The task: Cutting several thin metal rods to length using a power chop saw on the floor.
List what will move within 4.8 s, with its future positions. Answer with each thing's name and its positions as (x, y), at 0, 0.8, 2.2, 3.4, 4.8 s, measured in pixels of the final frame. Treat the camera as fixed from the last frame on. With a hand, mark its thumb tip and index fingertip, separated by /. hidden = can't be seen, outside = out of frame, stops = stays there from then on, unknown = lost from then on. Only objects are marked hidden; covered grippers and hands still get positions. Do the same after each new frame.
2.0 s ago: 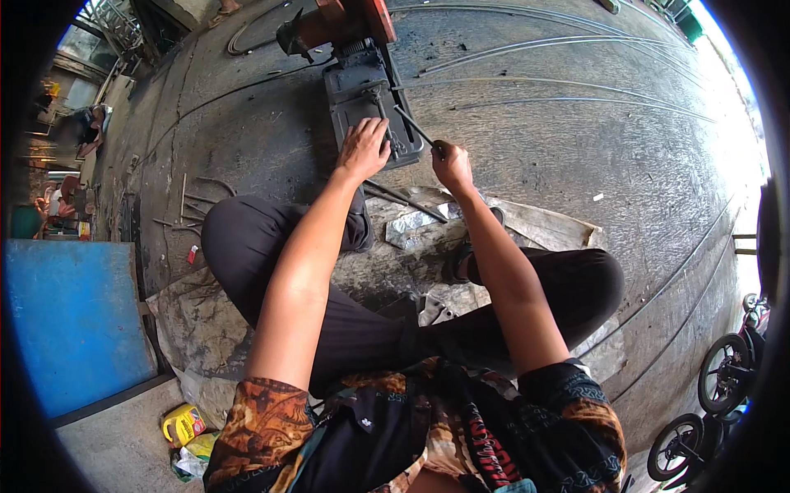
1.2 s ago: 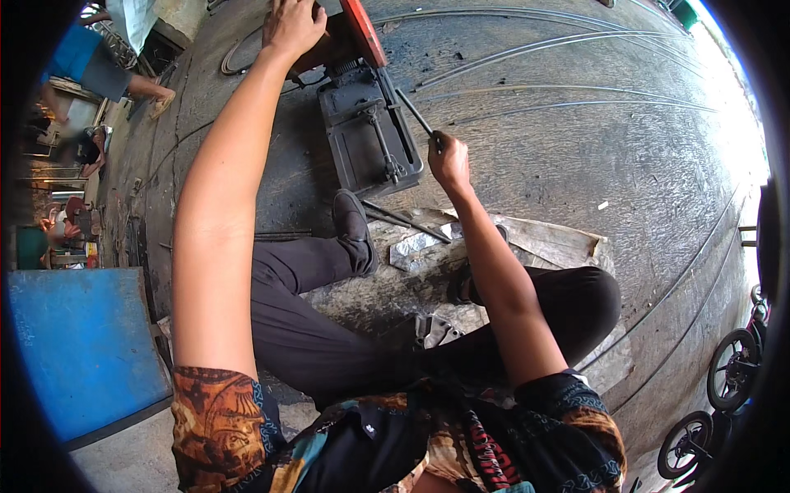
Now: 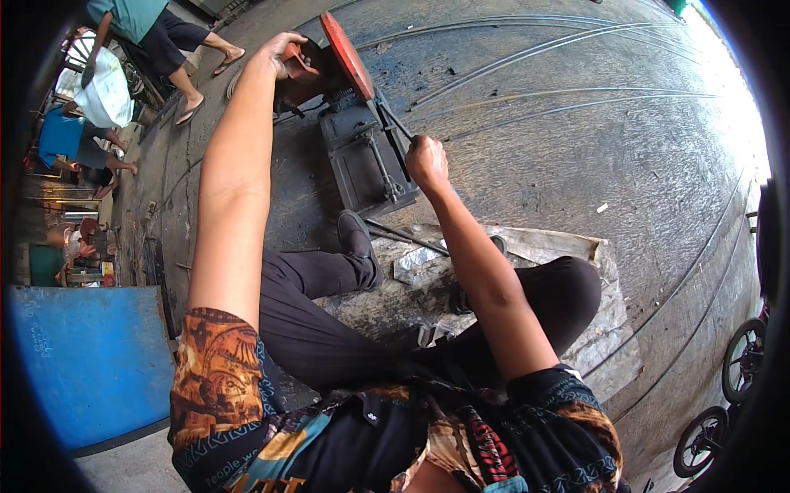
short straight metal rod: (413, 142) (401, 144) (412, 161) stops
red chop saw with dark base: (331, 71) (318, 76) (339, 85) stops
left hand: (305, 36)/(303, 43) (298, 55)/(286, 47) (317, 71)/(294, 48) (320, 68)/(318, 56) (317, 64)/(314, 43)

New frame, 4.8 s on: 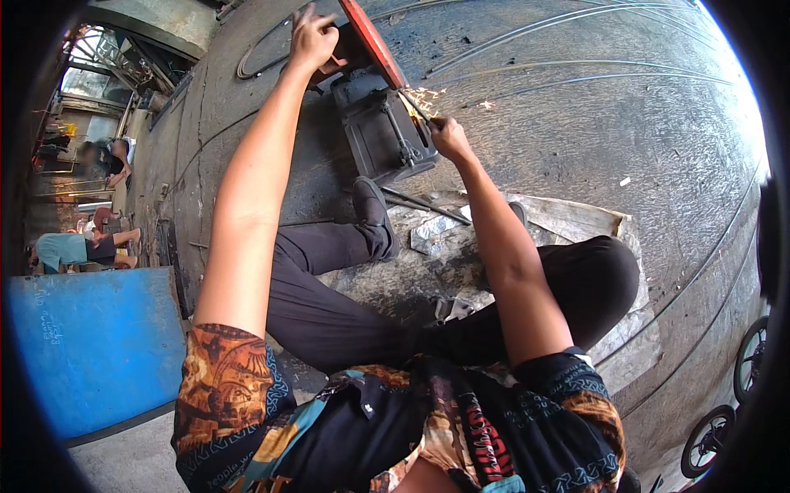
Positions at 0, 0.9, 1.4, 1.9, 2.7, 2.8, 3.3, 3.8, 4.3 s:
left hand: (326, 28)/(322, 9) (344, 44)/(346, 37) (346, 44)/(345, 41) (345, 44)/(346, 40) (338, 30)/(326, 38) (328, 31)/(328, 41) (330, 36)/(328, 40) (314, 30)/(305, 27) (338, 38)/(350, 24)

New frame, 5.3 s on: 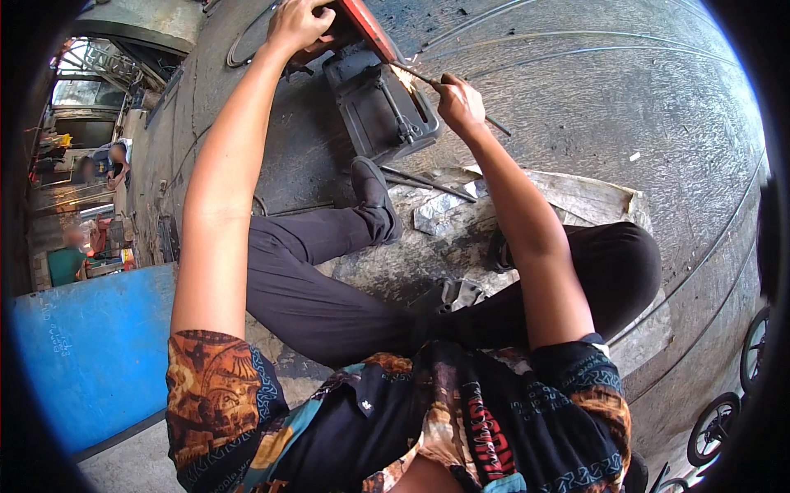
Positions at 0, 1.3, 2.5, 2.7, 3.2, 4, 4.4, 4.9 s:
short straight metal rod: (449, 92) (441, 98) (437, 102) (443, 101) (457, 77) (441, 51) (457, 57) (488, 92)
right hand: (443, 94)/(435, 89) (431, 95)/(427, 92) (432, 96)/(427, 91) (435, 100)/(431, 90) (457, 79)/(446, 71) (442, 54)/(428, 50) (453, 54)/(447, 45) (481, 80)/(482, 83)

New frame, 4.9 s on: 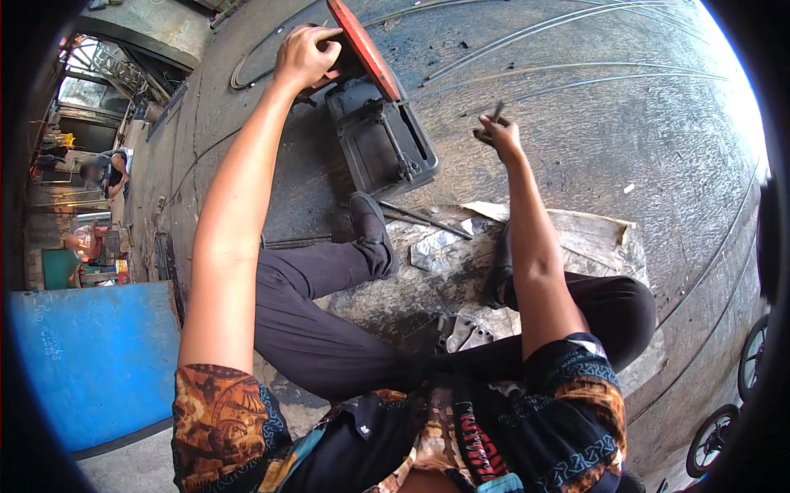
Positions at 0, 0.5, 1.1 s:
short straight metal rod: (491, 128) (473, 125) (468, 149)
left hand: (336, 41)/(339, 29) (323, 24)/(305, 11) (319, 30)/(319, 36)
right hand: (485, 116)/(486, 119) (469, 117)/(470, 118) (463, 133)/(456, 138)

